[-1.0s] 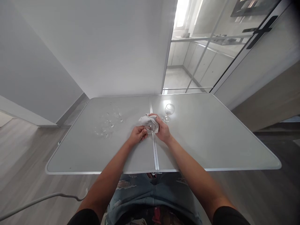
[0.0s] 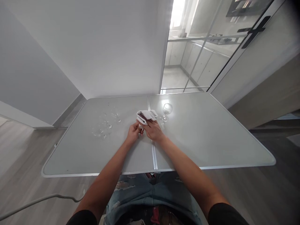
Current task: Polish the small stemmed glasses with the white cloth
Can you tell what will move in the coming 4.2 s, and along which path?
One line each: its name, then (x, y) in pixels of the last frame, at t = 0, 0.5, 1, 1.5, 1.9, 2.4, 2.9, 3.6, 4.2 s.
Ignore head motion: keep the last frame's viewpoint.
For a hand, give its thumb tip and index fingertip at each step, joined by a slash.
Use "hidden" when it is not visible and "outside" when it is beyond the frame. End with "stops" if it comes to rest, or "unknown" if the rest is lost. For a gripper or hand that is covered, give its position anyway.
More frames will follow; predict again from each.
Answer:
small clear stemmed glass: (142, 126) (147, 129) (143, 123) (145, 125) (147, 127) (148, 129) (147, 127) (145, 125) hidden
white cloth: (146, 116) (149, 126) (150, 123) (144, 118) (149, 121) (152, 128) (149, 115) (150, 125) (152, 114)
left hand: (143, 125)/(143, 129) (145, 133)/(144, 134) (142, 125)/(142, 128) (141, 128)/(140, 131) (144, 131)/(144, 133) (146, 130)/(145, 130) (142, 129)/(142, 131) (145, 126)/(144, 130) (142, 130)/(142, 132)
right hand: (144, 128)/(137, 121) (150, 124)/(146, 125) (151, 118)/(145, 117) (143, 129)/(135, 121) (147, 124)/(145, 117) (150, 119)/(152, 123) (148, 126)/(142, 122) (152, 117)/(149, 121) (144, 128)/(137, 124)

